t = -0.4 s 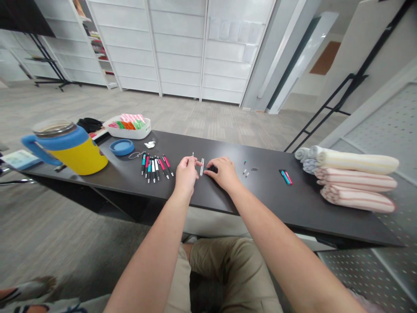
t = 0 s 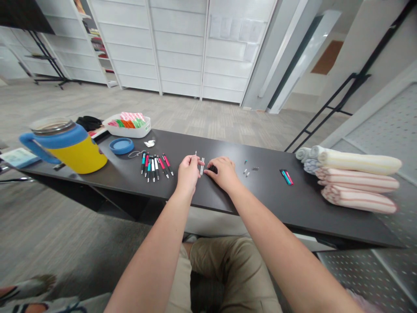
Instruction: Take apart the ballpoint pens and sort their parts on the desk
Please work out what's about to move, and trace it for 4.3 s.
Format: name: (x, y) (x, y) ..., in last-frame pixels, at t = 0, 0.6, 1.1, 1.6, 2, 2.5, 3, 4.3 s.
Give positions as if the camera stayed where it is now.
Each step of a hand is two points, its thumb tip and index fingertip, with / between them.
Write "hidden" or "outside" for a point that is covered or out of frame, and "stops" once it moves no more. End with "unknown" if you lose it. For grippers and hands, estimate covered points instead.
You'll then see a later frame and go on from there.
teal pen barrel: hidden hidden (223, 181) (217, 175) (217, 176) hidden hidden (236, 187)
white ink refill: (195, 156) (216, 168) (234, 179) (228, 170) (229, 170) (236, 174) (235, 174) (224, 171)
left hand: (196, 155)/(198, 159) (217, 165)/(217, 168) (234, 180)/(234, 184) (227, 173)/(227, 177) (226, 172)/(226, 178) (233, 177)/(232, 182) (233, 176)/(232, 182) (225, 165)/(225, 173)
right hand: (205, 170)/(208, 168) (225, 165)/(222, 165) (245, 173)/(242, 177) (241, 176)/(240, 177) (241, 178)/(239, 178) (241, 180)/(240, 177) (237, 177)/(234, 175) (233, 183)/(227, 179)

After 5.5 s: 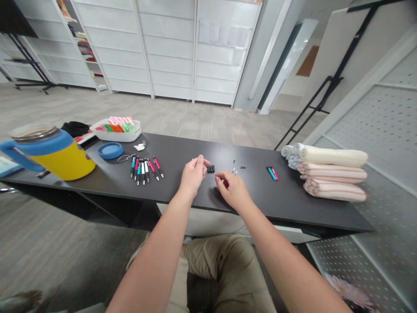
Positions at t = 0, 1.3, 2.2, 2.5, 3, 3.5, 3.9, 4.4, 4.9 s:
teal pen barrel: (225, 183) (215, 171) (232, 170) (239, 170) (223, 183) (252, 178) (246, 175) (242, 173) (246, 171)
left hand: (202, 155)/(207, 165) (209, 160)/(212, 165) (211, 162)/(218, 169) (204, 160)/(216, 165) (214, 157)/(225, 170) (211, 157)/(219, 168) (216, 160)/(220, 169) stops

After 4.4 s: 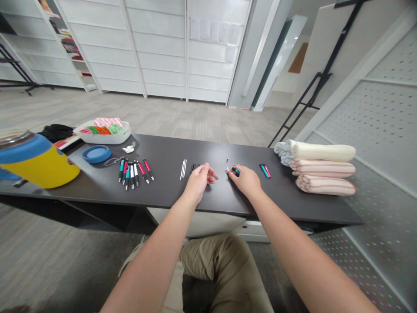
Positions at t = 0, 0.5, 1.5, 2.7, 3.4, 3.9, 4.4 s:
teal pen barrel: (235, 172) (239, 170) (240, 169) (259, 178) (256, 173) hidden hidden
left hand: (209, 163)/(213, 172) (209, 163)/(213, 172) (207, 164)/(210, 173) (221, 185)/(218, 191) (219, 186)/(215, 193) (218, 186)/(215, 192) (215, 178)/(214, 185)
right hand: (229, 171)/(232, 173) (231, 172)/(232, 172) (230, 168)/(235, 169) (258, 179)/(256, 174) (256, 175)/(254, 173) (259, 171)/(255, 171) (259, 172)/(257, 170)

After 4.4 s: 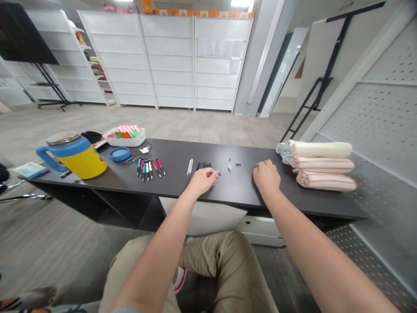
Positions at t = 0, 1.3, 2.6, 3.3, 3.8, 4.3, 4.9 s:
pink ballpoint pen: (160, 165) (170, 154) (219, 167) (216, 169) (215, 169) stops
left hand: (217, 171)/(216, 178) (168, 160)/(169, 158) (209, 163)/(207, 166) (207, 162)/(204, 165) stops
right hand: (259, 168)/(258, 167) (255, 165)/(254, 165) (233, 166)/(230, 175) (228, 171)/(226, 177) (227, 173)/(226, 177) stops

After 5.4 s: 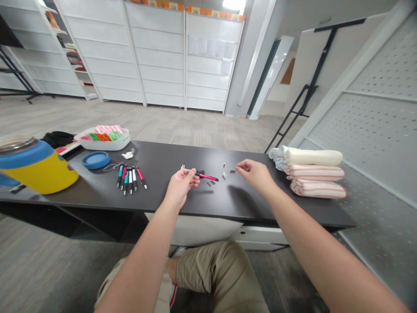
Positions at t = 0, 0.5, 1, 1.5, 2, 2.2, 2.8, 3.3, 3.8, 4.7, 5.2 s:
small pen clicker cap: (237, 167) (229, 163) (224, 164) (223, 165) (223, 165) (223, 165) (217, 165) (212, 164) (212, 166) (216, 165) (218, 164)
right hand: (236, 169)/(236, 169) (233, 164)/(230, 165) (229, 165)/(226, 164) (228, 156)/(225, 154) (228, 176)/(222, 181) (230, 166)/(228, 169) (224, 162)/(224, 161) (216, 165)/(215, 165) (224, 161)/(225, 161) (221, 166)/(219, 166) (222, 162)/(219, 161)

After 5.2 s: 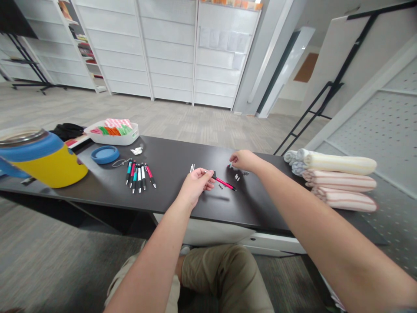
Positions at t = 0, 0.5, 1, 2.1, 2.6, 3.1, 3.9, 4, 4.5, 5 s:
pink ballpoint pen: (224, 183) (227, 184) (227, 184) (228, 183) (239, 193) (228, 187) (226, 188) stops
left hand: (215, 170)/(211, 176) (218, 174)/(213, 177) (217, 176)/(218, 173) (228, 182)/(228, 178) (221, 187)/(227, 182) (225, 192)/(225, 188) (223, 190)/(225, 186) stops
right hand: (235, 163)/(231, 162) (239, 184)/(236, 194) (236, 190)/(233, 197) (235, 190)/(230, 193) (245, 182)/(235, 195) (235, 186)/(233, 197) (232, 190)/(230, 192) (231, 191)/(230, 189) (232, 191)/(231, 189) (235, 188)/(235, 188)

